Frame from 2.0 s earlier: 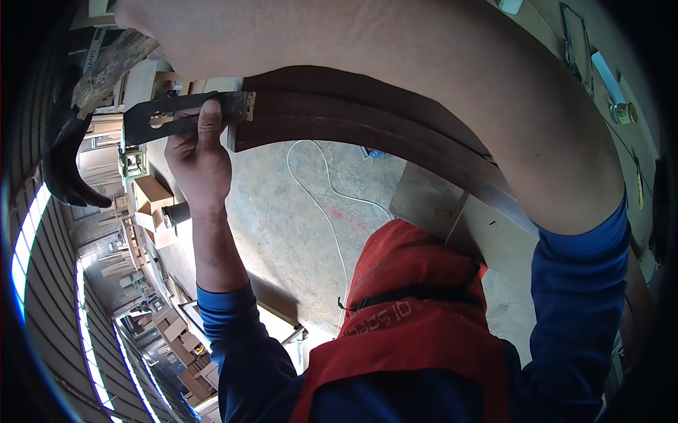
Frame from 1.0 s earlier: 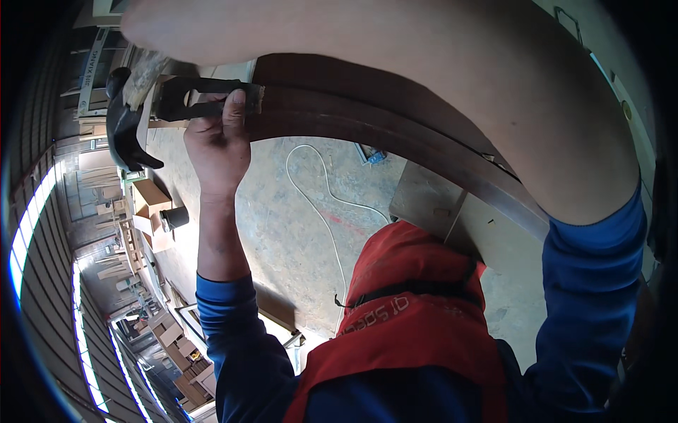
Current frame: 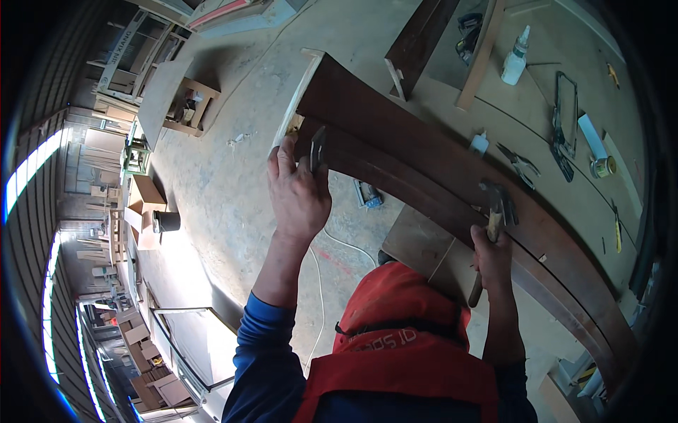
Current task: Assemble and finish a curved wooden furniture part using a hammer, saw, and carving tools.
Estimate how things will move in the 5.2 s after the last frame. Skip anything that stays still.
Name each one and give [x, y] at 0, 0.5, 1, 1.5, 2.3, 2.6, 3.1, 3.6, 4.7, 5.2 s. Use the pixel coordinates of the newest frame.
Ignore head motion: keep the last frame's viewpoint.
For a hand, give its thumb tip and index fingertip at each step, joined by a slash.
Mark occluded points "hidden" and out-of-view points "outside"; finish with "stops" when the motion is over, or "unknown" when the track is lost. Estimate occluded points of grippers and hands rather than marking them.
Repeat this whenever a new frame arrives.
claw hammer with wooden handle: [493, 227] [496, 240] [487, 233] [522, 221] [559, 203] stops
flat slotted steel plane blade: [318, 150] [289, 141] [249, 129] [257, 159] [415, 259] [395, 219] [340, 150] [334, 145] [568, 227] [583, 227]
yellow utility knife: [618, 231] [618, 231] [618, 231] [618, 231] [618, 231] [618, 231] [618, 231] [618, 231] [618, 231] [615, 217]
wide curved dark wooden furniture part: [450, 188] [450, 188] [450, 188] [450, 188] [450, 188] [450, 188] [430, 157] [446, 166] [503, 222] [494, 250]
left hand: [320, 169]/[312, 153] [305, 160]/[293, 147] [268, 126]/[277, 128] [283, 127]/[278, 124] [388, 254]/[394, 246] [373, 226]/[368, 191] [321, 153]/[297, 133] [318, 153]/[297, 139] [274, 123]/[267, 117] [194, 182]/[199, 167]
right hand: [474, 226]/[482, 237] [477, 239]/[483, 250] [468, 235]/[474, 246] [509, 227]/[514, 234] [438, 264]/[439, 245] [400, 237]/[405, 237] [349, 164]/[349, 178] [345, 158]/[348, 170] [563, 241]/[565, 244] [601, 224]/[608, 222]

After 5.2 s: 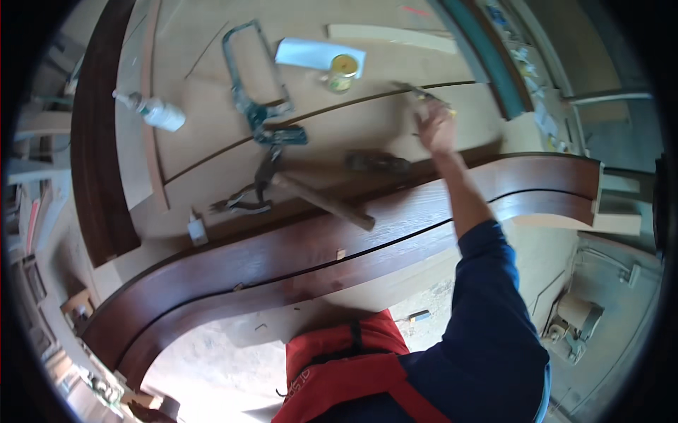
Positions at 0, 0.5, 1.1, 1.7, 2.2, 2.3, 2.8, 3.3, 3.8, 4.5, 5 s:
yellow utility knife: [429, 99] [320, 218] [160, 402] [139, 382] [139, 379] [139, 378] [140, 378] [135, 377] [142, 386] [141, 395] [138, 382]
wide curved dark wooden furniture part: [323, 254] [268, 256] [244, 242] [245, 235] [248, 235] [250, 235] [246, 234] [246, 238] [247, 228] [242, 225] [241, 232]
left hand: [136, 398]/[128, 391] [141, 398]/[135, 397] [144, 364]/[128, 353] [131, 366]/[132, 353] [124, 360]/[131, 340] [124, 360]/[131, 341] [99, 339]/[110, 321] [88, 316]/[99, 293] [88, 307]/[99, 286] [85, 307]/[98, 287] [86, 313]/[97, 292]
right hand: [421, 117]/[429, 105] [432, 113]/[430, 108] [170, 373]/[174, 374] [140, 360]/[145, 356] [139, 359]/[142, 350] [139, 358]/[143, 349] [138, 355]/[142, 347] [137, 362]/[145, 357] [143, 367]/[150, 362] [138, 375]/[143, 369] [136, 364]/[142, 359]

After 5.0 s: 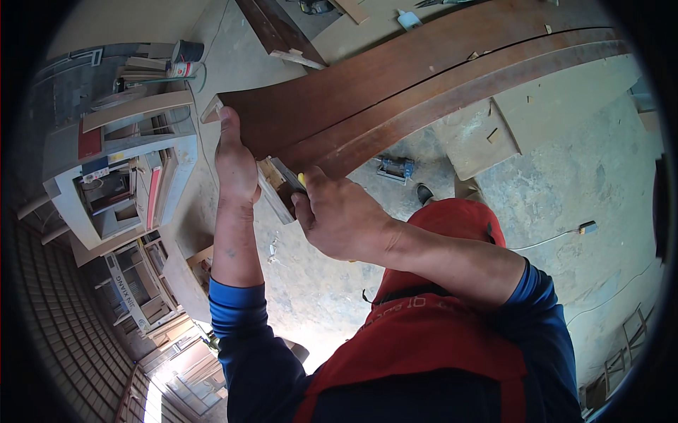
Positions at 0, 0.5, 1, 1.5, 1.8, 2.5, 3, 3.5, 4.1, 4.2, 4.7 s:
yellow utility knife: [307, 196] [309, 191] [311, 197] [318, 205] [320, 193] [305, 185] [314, 198] [314, 201] [316, 202] [312, 213] [308, 185]
right hand: [299, 198]/[314, 194] [299, 192]/[317, 190] [308, 200]/[323, 193] [316, 213]/[332, 206] [306, 200]/[321, 196] [301, 192]/[318, 186] [311, 206]/[328, 199] [310, 208]/[324, 202] [309, 213]/[323, 206] [303, 221]/[315, 218] [300, 187]/[315, 181]

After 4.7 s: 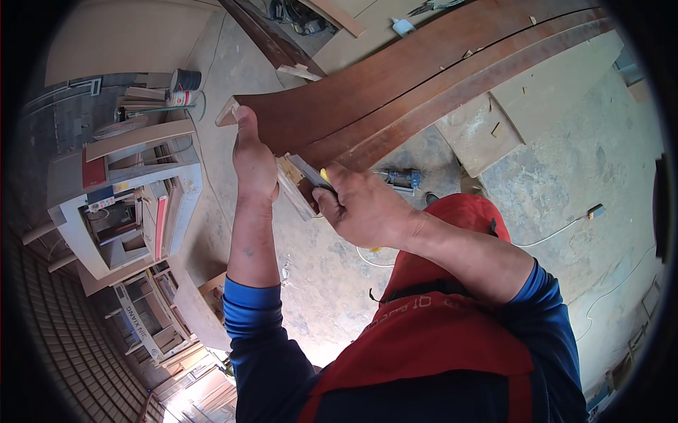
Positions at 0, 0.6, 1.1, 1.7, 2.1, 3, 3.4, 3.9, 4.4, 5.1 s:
yellow utility knife: [328, 190] [328, 193] [341, 188] [330, 181] [331, 176] [354, 174] [338, 183] [336, 184] [339, 188] [342, 200]
right hand: [321, 192]/[334, 187] [322, 197]/[334, 188] [333, 190]/[347, 184] [324, 185]/[340, 182] [326, 182]/[344, 178] [341, 186]/[359, 184] [329, 186]/[345, 183] [327, 186]/[344, 184] [329, 192]/[347, 188] [330, 203]/[348, 201]

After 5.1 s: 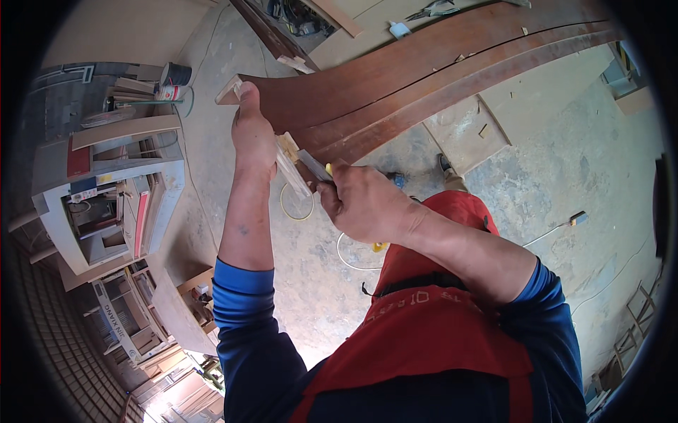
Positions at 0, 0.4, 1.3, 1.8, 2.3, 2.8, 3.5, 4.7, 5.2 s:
yellow utility knife: [335, 186] [331, 163] [327, 165] [333, 175] [337, 196] [335, 172] [338, 184] [328, 169] [335, 181]
wide curved dark wooden furniture part: [426, 70] [428, 68] [426, 64] [426, 69] [428, 68] [424, 65] [404, 47] [414, 55] [420, 61]
right hand: [324, 187]/[341, 188] [320, 163]/[337, 170] [316, 165]/[335, 168] [323, 176]/[341, 179] [325, 185]/[339, 195] [324, 172]/[336, 166] [329, 192]/[339, 172] [317, 175]/[334, 174] [324, 186]/[341, 186]

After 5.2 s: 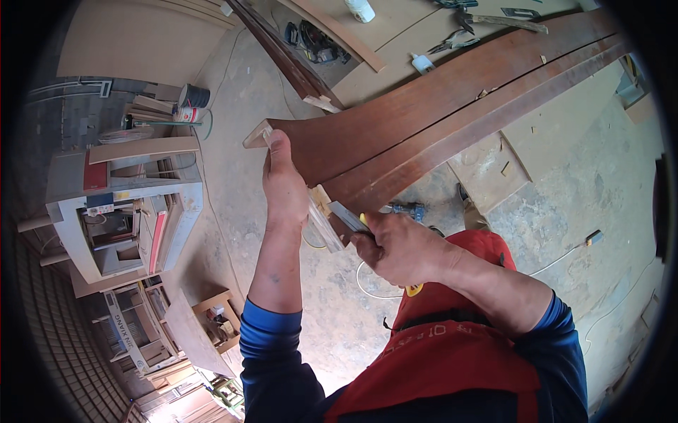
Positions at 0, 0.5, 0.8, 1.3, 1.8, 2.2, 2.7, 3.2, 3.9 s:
flat slotted steel plane blade: [520, 13] [520, 13] [520, 13] [520, 13] [520, 13] [520, 13] hidden hidden [368, 244]
yellow utility knife: [368, 235] [365, 237] [363, 239] [369, 242] [536, 118] outside outside outside hidden
wide curved dark wooden furniture part: [448, 106] [450, 107] [447, 104] [454, 106] [477, 82] [475, 104] [423, 111] [420, 126] [443, 111]
left hand: [269, 133]/[294, 130] [268, 132]/[290, 130] [266, 134]/[289, 131] [270, 132]/[290, 129] [287, 181]/[296, 164] [279, 269]/[294, 244] [284, 274]/[321, 233] [270, 289]/[308, 255] [221, 137]/[264, 111]
right hand: [356, 238]/[372, 236] [354, 240]/[369, 240] [353, 243]/[368, 242] [355, 245]/[368, 250] [494, 125]/[488, 130] [488, 17]/[485, 8] [532, 21]/[524, 15] [533, 22]/[528, 11] [374, 282]/[371, 241]

